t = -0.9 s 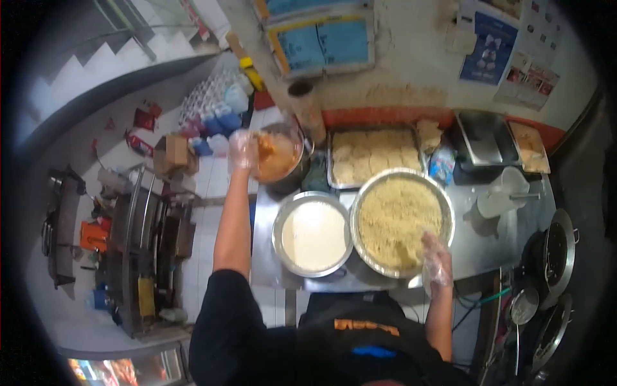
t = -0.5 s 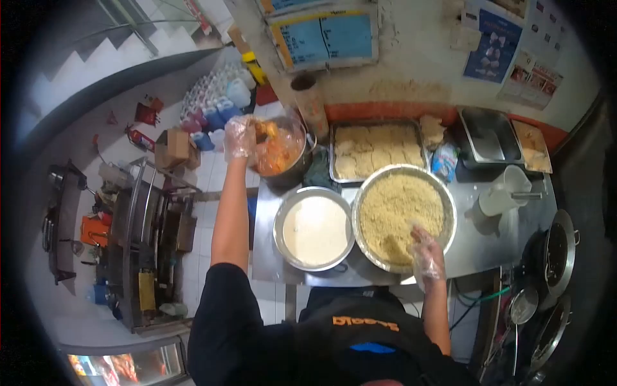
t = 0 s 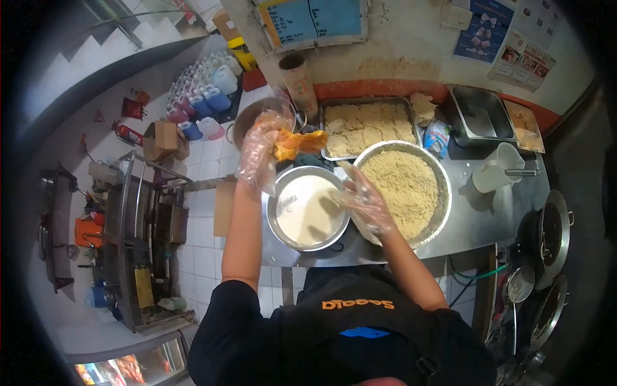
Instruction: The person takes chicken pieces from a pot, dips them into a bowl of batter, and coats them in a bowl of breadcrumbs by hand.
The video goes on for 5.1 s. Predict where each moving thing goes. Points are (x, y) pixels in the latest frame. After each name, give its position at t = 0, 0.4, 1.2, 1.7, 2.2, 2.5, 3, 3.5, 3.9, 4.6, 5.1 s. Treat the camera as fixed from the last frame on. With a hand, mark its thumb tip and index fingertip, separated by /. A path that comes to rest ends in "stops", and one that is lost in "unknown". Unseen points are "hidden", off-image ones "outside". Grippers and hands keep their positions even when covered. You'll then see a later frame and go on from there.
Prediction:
marinated chicken piece: (299, 144) (318, 193) (303, 206) (313, 182) (316, 188) (318, 191) (302, 207) (306, 203) (308, 201) (299, 204) (302, 197)
left hand: (277, 134)/(280, 125) (291, 193)/(297, 184) (273, 216)/(275, 206) (249, 227)/(245, 221) (229, 240)/(227, 234) (226, 241)/(223, 235) (228, 240)/(225, 234) (225, 242)/(223, 237) (228, 239)/(226, 234) (231, 238)/(229, 233) (236, 233)/(235, 227)
right hand: (344, 197)/(350, 172) (327, 194)/(326, 189) (309, 203)/(310, 201) (301, 189)/(309, 188) (302, 211)/(311, 206) (305, 213)/(312, 209) (292, 204)/(297, 200) (313, 196)/(317, 191) (293, 197)/(301, 191) (282, 200)/(290, 193) (293, 192)/(295, 186)

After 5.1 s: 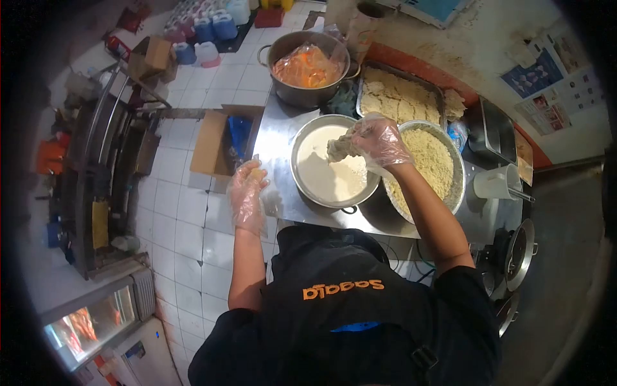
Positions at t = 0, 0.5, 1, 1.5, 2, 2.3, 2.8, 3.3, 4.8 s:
marinated chicken piece: (341, 148) (435, 155) (405, 169) (398, 166) hidden hidden hidden hidden hidden
left hand: (261, 171)/(257, 163) (307, 162)/(304, 154) (407, 187)/(404, 182) (393, 186)/(391, 189) (405, 183)/(407, 186) (402, 177)/(405, 177) (399, 174)/(400, 174) (397, 170)/(394, 167) (407, 165)/(407, 159)
right hand: (354, 139)/(356, 133) (454, 148)/(455, 144) (433, 173)/(436, 171) (414, 191)/(414, 198) (409, 194)/(407, 194) (431, 181)/(423, 181) (411, 185)/(405, 184) (412, 164)/(404, 158) (423, 170)/(420, 159)

